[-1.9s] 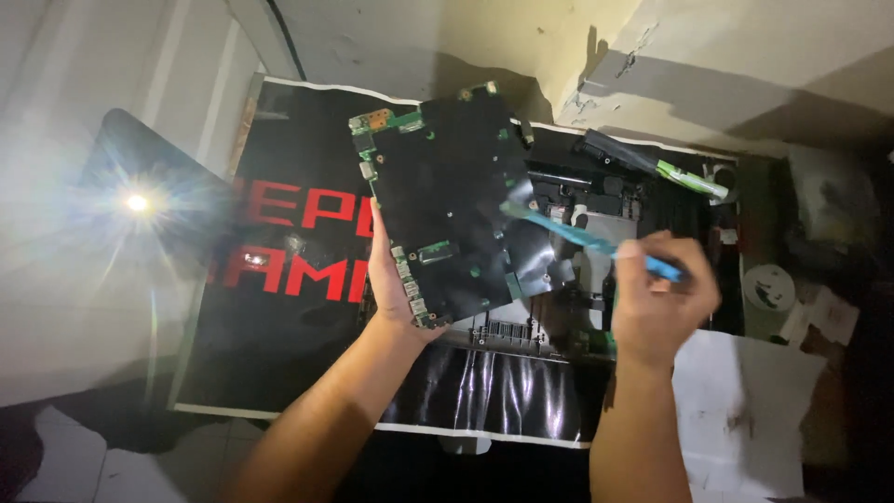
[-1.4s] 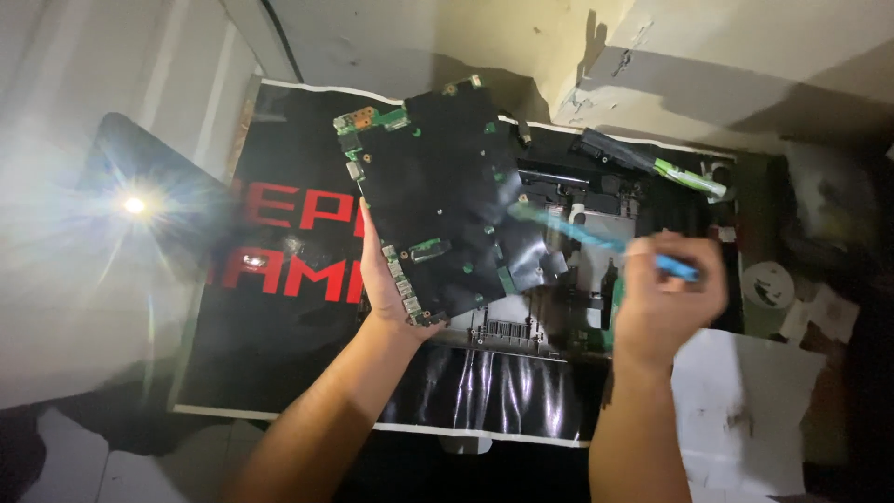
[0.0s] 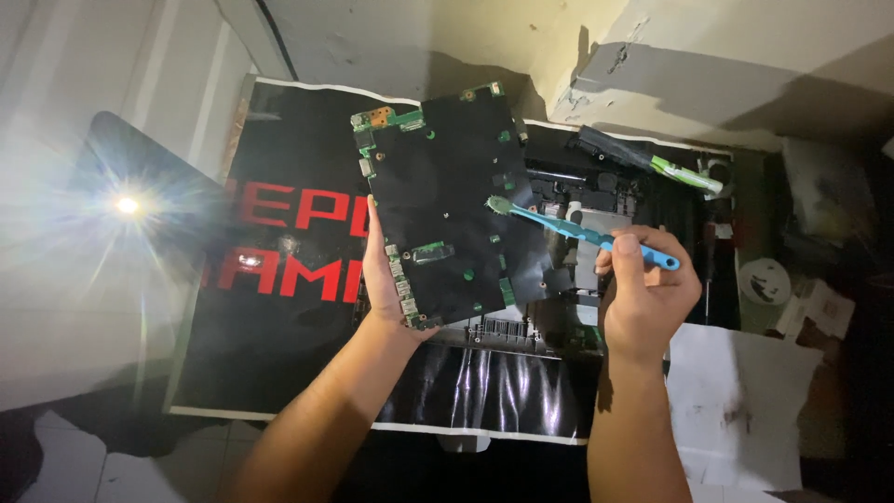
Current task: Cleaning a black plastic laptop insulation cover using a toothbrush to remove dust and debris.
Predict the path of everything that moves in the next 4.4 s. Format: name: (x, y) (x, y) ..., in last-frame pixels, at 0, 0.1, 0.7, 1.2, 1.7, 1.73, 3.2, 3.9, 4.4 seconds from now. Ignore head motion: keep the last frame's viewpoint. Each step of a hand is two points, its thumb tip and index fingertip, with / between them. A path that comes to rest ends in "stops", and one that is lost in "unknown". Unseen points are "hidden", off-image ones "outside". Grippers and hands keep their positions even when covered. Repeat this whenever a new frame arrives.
blue toothbrush: (583, 233) (583, 235) (578, 249) (542, 295) (541, 292) (541, 286) (567, 276) (583, 269) (568, 287)
green laptop motherboard: (447, 208) (447, 208) (444, 207) (425, 199) (414, 196) stops
black plastic insulation sheet: (450, 210) (450, 210) (447, 208) (428, 201) (417, 198) stops
left hand: (372, 195)/(434, 178) (373, 196)/(434, 178) (361, 198)/(424, 183) (355, 197)/(423, 179) (350, 197)/(417, 178) (350, 197)/(417, 178) (347, 202)/(410, 183) stops
right hand: (623, 234)/(618, 230) (624, 234)/(616, 232) (620, 241)/(613, 246) (566, 278)/(569, 279) (569, 276)/(566, 277) (567, 274)/(564, 275) (613, 255)/(605, 264) (630, 249)/(623, 258) (609, 265)/(597, 270)

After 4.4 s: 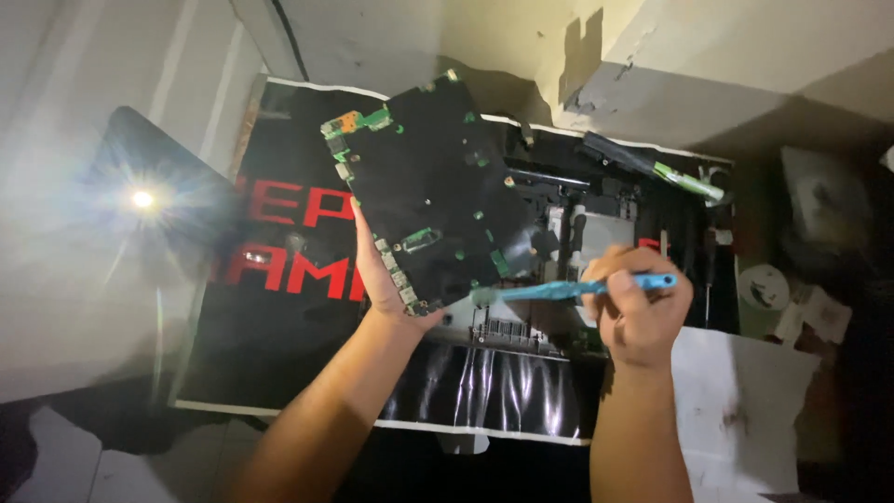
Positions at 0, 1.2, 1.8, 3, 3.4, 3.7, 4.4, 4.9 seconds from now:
blue toothbrush: (573, 289) (669, 304) (673, 359) (556, 338) (546, 326) (546, 318) (639, 327) (622, 342)
green laptop motherboard: (427, 196) (433, 207) (452, 221) stops
black plastic insulation sheet: (430, 197) (436, 208) (455, 223) stops
left hand: (358, 198)/(415, 182) (376, 199)/(440, 190) (381, 196)/(445, 192) (379, 199)/(440, 185) (380, 197)/(445, 183) (385, 201)/(454, 187) (386, 202)/(456, 192) (379, 202)/(454, 192)
right hand: (613, 269)/(602, 274) (647, 334)/(651, 319) (614, 329)/(615, 305) (499, 321)/(499, 327) (492, 321)/(494, 327) (491, 314)/(499, 330) (575, 304)/(578, 292) (566, 318)/(572, 286)

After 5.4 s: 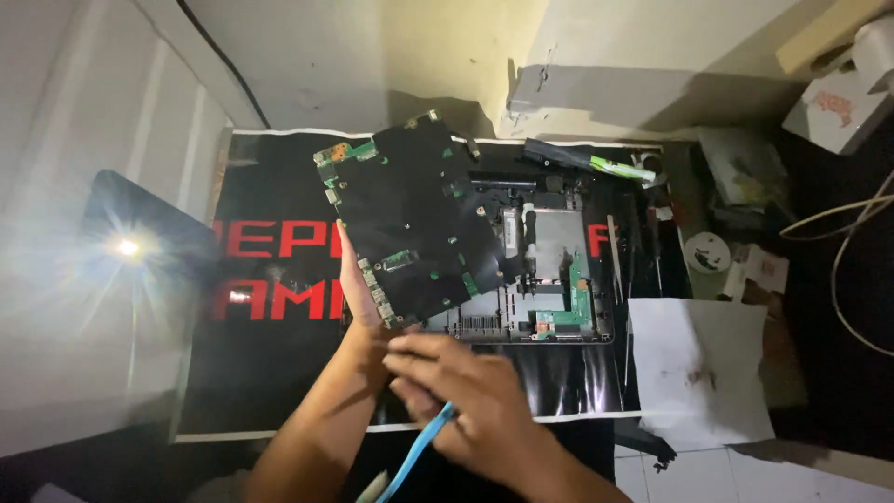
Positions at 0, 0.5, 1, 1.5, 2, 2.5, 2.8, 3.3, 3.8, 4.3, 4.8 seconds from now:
blue toothbrush: (420, 444) (588, 296) (588, 299) (590, 302) (590, 319) (597, 325) (591, 330) (597, 309) (584, 278) (573, 265) (574, 276)
green laptop motherboard: (408, 222) (411, 226) (414, 225) (419, 227) (424, 232) (427, 234) (426, 234) (428, 234) (433, 237) stops
black plastic insulation sheet: (411, 224) (414, 228) (417, 226) (422, 229) (427, 233) (430, 235) (428, 235) (430, 236) (436, 239) stops
left hand: (337, 227)/(395, 203) (336, 226)/(395, 200) (344, 218)/(403, 194) (356, 218)/(410, 193) (354, 222)/(399, 198) (347, 224)/(387, 202) (344, 224)/(386, 206) (344, 237)/(376, 228) (360, 228)/(392, 205) (367, 231)/(391, 208) (361, 221)/(400, 203)
right hand: (397, 383)/(385, 358) (564, 259)/(546, 257) (545, 282)/(536, 275) (530, 296)/(530, 283) (526, 304)/(533, 285) (531, 313)/(531, 291) (527, 318)/(527, 295) (528, 290)/(532, 274) (546, 279)/(545, 241) (528, 258)/(526, 270) (532, 267)/(524, 283)

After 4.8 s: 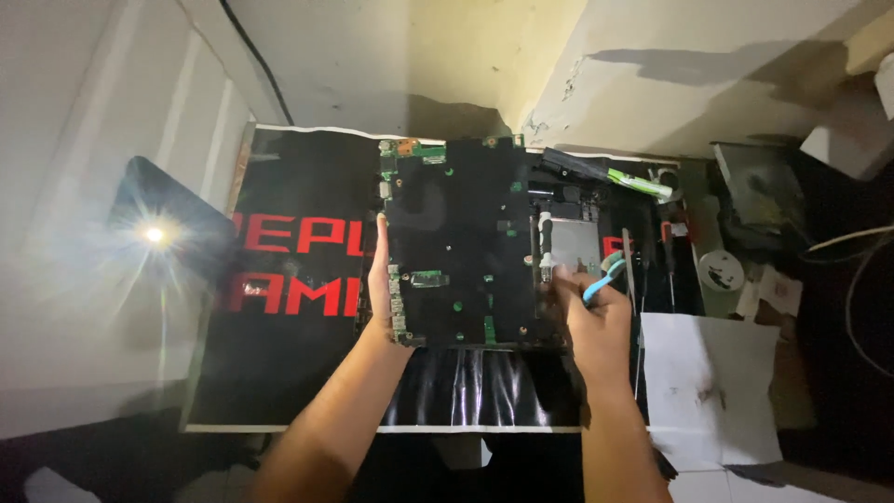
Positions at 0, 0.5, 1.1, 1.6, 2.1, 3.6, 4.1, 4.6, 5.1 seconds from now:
blue toothbrush: (596, 286) (615, 304) (654, 335) (617, 359) (611, 335) (621, 297) stops
green laptop motherboard: (460, 243) (479, 254) (508, 278) (494, 278) (431, 281) (472, 316) (477, 322) (473, 326) (483, 329)
black plastic insulation sheet: (462, 245) (482, 257) (511, 280) (496, 280) (433, 284) (476, 319) (479, 324) (473, 327) (482, 329)
left hand: (387, 219)/(425, 204) (448, 260)/(425, 223) (410, 213)/(445, 235) (449, 297)/(490, 321) (397, 300)/(450, 320) (369, 292)/(450, 286) (365, 295)/(450, 286) (371, 307)/(430, 301) (395, 301)/(422, 302)
right hand: (553, 275)/(544, 290) (545, 293)/(545, 277) (576, 326)/(575, 311) (537, 344)/(541, 335) (579, 359)/(575, 337) (566, 347)/(562, 341) (568, 346)/(564, 343) (557, 350)/(552, 343) (562, 344)/(558, 340)

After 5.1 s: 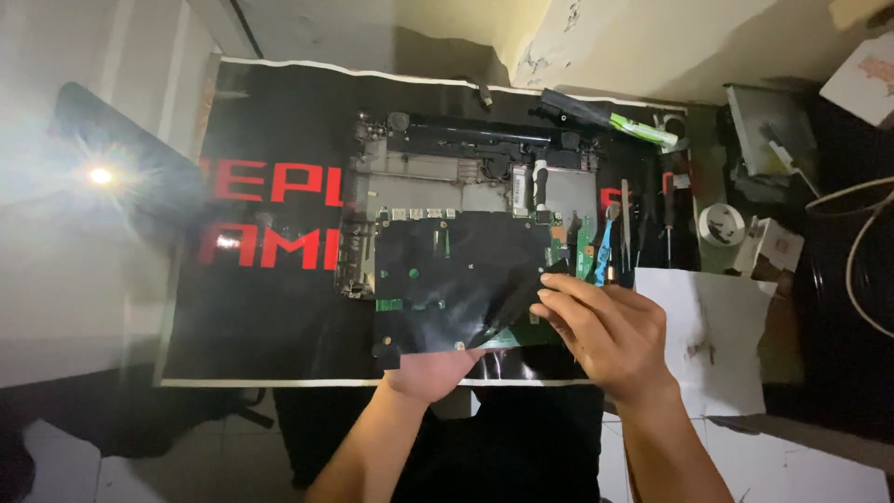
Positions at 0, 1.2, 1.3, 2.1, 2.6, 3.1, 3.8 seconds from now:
green laptop motherboard: (468, 284) (469, 296) (469, 298) (472, 271) (463, 256) (453, 247) (463, 261)
black plastic insulation sheet: (464, 282) (463, 269) (462, 265) (485, 286) (470, 266) (461, 260) (462, 271)
left hand: (376, 255)/(404, 255) (381, 271)/(386, 282) (383, 275)/(386, 285) (427, 343)/(410, 369) (429, 305)/(433, 275) (420, 312)/(419, 298) (427, 297)/(425, 289)
right hand: (545, 297)/(541, 293) (589, 274)/(582, 274) (593, 285)/(584, 273) (579, 299)/(615, 248) (567, 244)/(581, 248) (548, 244)/(566, 247) (547, 262)/(561, 267)

